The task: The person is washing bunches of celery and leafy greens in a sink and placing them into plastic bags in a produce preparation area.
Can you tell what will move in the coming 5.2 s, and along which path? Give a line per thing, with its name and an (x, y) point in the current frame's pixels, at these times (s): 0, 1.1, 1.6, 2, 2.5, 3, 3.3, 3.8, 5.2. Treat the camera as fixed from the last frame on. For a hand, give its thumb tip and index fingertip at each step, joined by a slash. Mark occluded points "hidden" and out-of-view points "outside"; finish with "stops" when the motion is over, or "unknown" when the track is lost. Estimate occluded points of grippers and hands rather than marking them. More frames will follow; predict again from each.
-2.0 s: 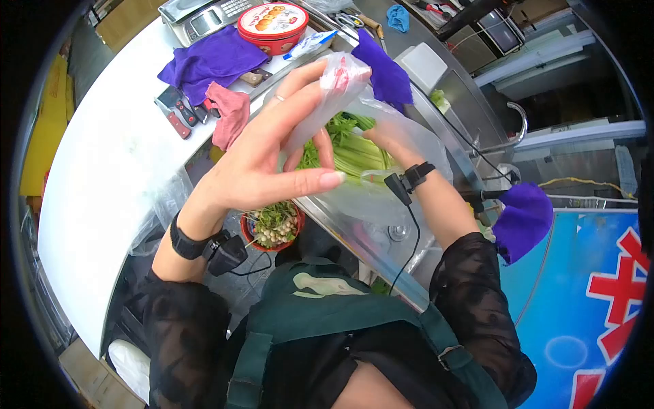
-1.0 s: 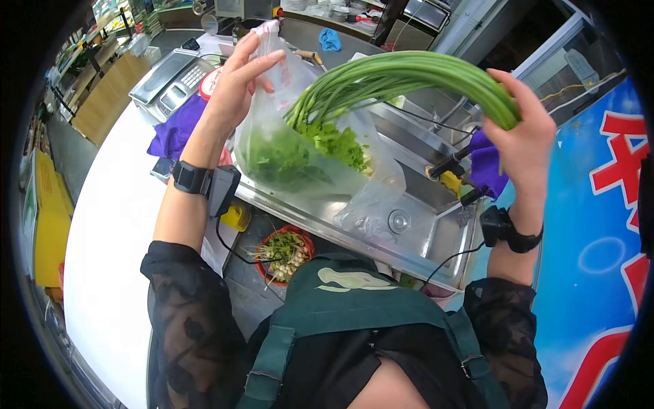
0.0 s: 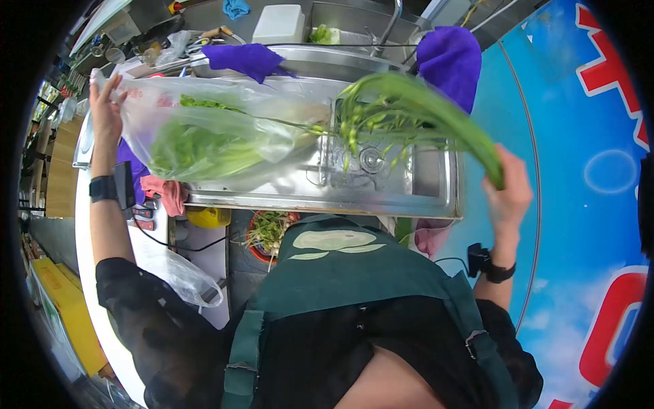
clear plastic bag: (220, 131) (215, 136) (220, 134) (227, 131) (226, 133) (222, 126) (204, 138) (184, 153) (215, 157)
bunch of garlic scapes: (414, 107) (406, 141) (368, 139) stops
slim trimmed celery head: hidden hidden hidden hidden hidden hidden (259, 130) (272, 135) (250, 142)
leafy celery bunch with roots: (225, 143) (230, 143) (235, 140) (238, 138) (237, 136) (218, 137) (198, 147) (181, 160) (181, 160)
left hand: (109, 77)/(104, 71) (92, 102)/(95, 94) (101, 99)/(102, 90) (106, 95)/(102, 87) (99, 110)/(96, 94) (147, 138)/(141, 97) (150, 174)/(141, 121) (179, 219)/(164, 154) (170, 164)/(152, 121)
right hand: (487, 175)/(495, 146) (447, 159)/(445, 149) (383, 166)/(383, 158) (321, 159)/(322, 140) (360, 174)/(347, 168) (276, 164)/(260, 155) (274, 118)/(279, 112) (291, 140)/(290, 127) (277, 141)/(277, 120)

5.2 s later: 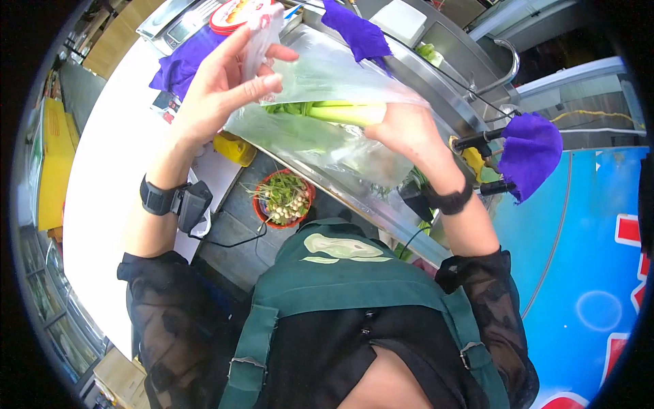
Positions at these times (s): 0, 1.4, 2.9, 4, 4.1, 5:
clear plastic bag: (327, 107) (326, 121) (314, 122) (308, 92) (311, 84) (291, 88)
slim trimmed celery head: (342, 112) (459, 204) hidden (419, 210) stops
leafy celery bunch with roots: (312, 128) (333, 127) (293, 120) stops
left hand: (277, 82)/(282, 28) (210, 18)/(200, 1) (264, 149)/(268, 66) (287, 104)/(290, 31) (284, 99)/(286, 27) (277, 111)/(278, 48)
right hand: (370, 129)/(378, 110) (474, 228)/(473, 226) (341, 110)/(331, 92) (325, 125)/(318, 119) (332, 129)/(329, 126) (340, 106)/(332, 84)

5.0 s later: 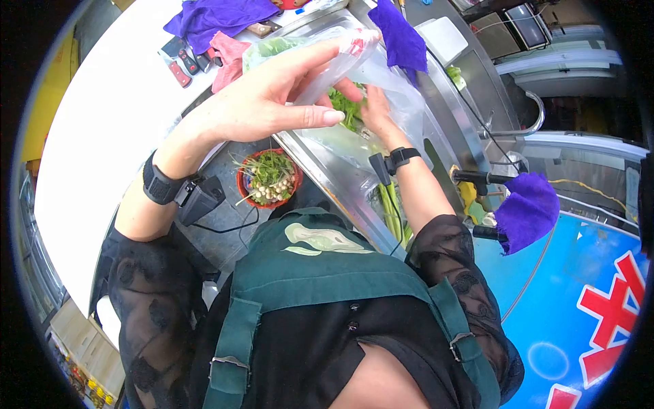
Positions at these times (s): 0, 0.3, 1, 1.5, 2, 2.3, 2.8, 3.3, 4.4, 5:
clear plastic bag: (358, 97) (351, 95) (355, 112) (328, 115) (337, 122) (330, 121) (342, 130) (354, 138) (325, 124) (369, 118)
large pale celery head: hidden (367, 110) (378, 123) (390, 177) (464, 224) (460, 262) (443, 243) (417, 206) (419, 227) (419, 227)
leafy celery bunch with roots: (337, 118) (337, 118) (337, 118) (337, 118) (337, 118) (337, 118) (337, 118) (337, 118) (331, 136) (373, 129)
left hand: (335, 119)/(356, 42) (324, 119)/(346, 47) (340, 128)/(353, 76) (365, 149)/(369, 117) (356, 142)/(368, 116) (342, 123)/(352, 94) (347, 112)/(353, 94) (333, 128)/(333, 115) (343, 232)/(346, 228) (333, 226)/(350, 214)
right hand: (363, 108)/(362, 84) (383, 130)/(382, 107) (393, 151)/(400, 137) (395, 197)/(396, 187) (506, 260)/(502, 243) (506, 324)/(500, 307) (458, 275)/(454, 271) (416, 232)/(420, 229) (342, 171)/(349, 153) (365, 104)/(356, 105)

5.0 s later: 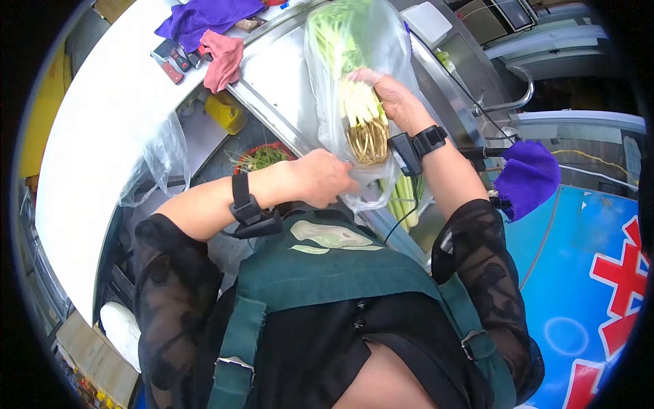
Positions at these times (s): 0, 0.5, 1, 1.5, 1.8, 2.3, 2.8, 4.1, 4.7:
clear plastic bag: (358, 97) (361, 87) (332, 86) (344, 43) (314, 44) (312, 54) stops
leafy celery bunch with roots: (356, 87) (394, 114) (524, 138) (623, 184) (547, 175) (430, 182) (396, 185) (409, 189) (418, 187)
left hand: (328, 202)/(345, 189) (339, 112)/(338, 93) (335, 51)/(355, 22) (287, 8)/(285, 1) outside (257, 90)/(280, 64) (287, 136)/(311, 116) (397, 167)/(409, 159) (417, 164)/(429, 150)
right hand: (351, 77)/(342, 80) (403, 106)/(382, 115) (574, 254)/(518, 203) (614, 306)/(614, 274) (536, 248)/(515, 206) (425, 221)/(423, 209) (401, 231)/(397, 216) (405, 229)/(407, 218) (404, 227)/(406, 215)

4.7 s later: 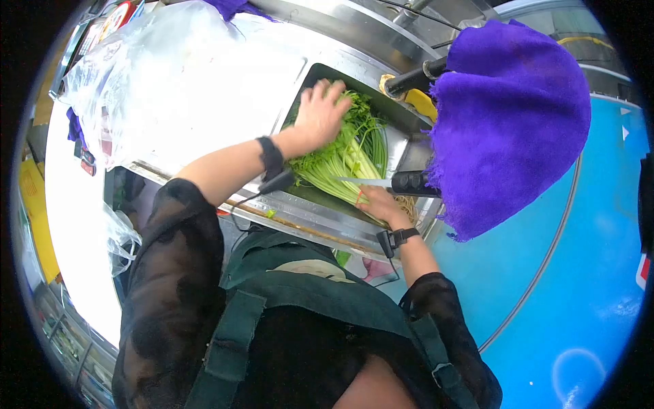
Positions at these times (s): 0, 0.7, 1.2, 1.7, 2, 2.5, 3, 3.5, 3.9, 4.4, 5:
leafy celery bunch with roots: (335, 164) (327, 166) (318, 171) stops
black faucet spray head: (414, 183) (414, 183) (414, 183) (402, 171) (352, 114) (352, 129) (348, 154) (355, 147) (379, 172) (396, 183) (401, 183)
left hand: (333, 126)/(344, 100) (316, 147)/(321, 136) (375, 165)/(384, 164) (306, 171)/(308, 162) (251, 165)/(253, 160) (223, 177)/(227, 172) stops
right hand: (360, 205)/(361, 188) (364, 159)/(356, 143) (393, 194)/(404, 172) (388, 156)/(397, 150) (340, 105)/(348, 98) (338, 121)/(337, 115) (330, 147)/(328, 143) (339, 148)/(341, 146) (365, 177)/(368, 174) (382, 194)/(385, 192) (387, 189)/(392, 189)

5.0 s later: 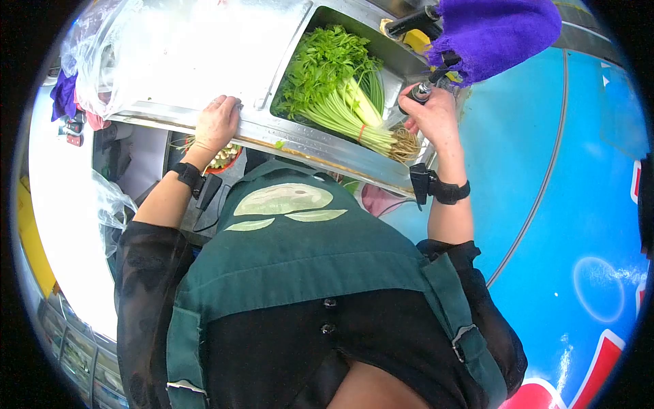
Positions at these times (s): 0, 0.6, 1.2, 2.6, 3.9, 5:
black faucet spray head: (416, 96) (414, 99) (385, 48) (381, 74) (417, 97) (386, 60)
right hand: (404, 101)/(407, 104) (401, 103)/(402, 106) (375, 40)/(373, 35) (367, 74)/(364, 72) (405, 106)/(411, 107) (369, 57)/(369, 53)

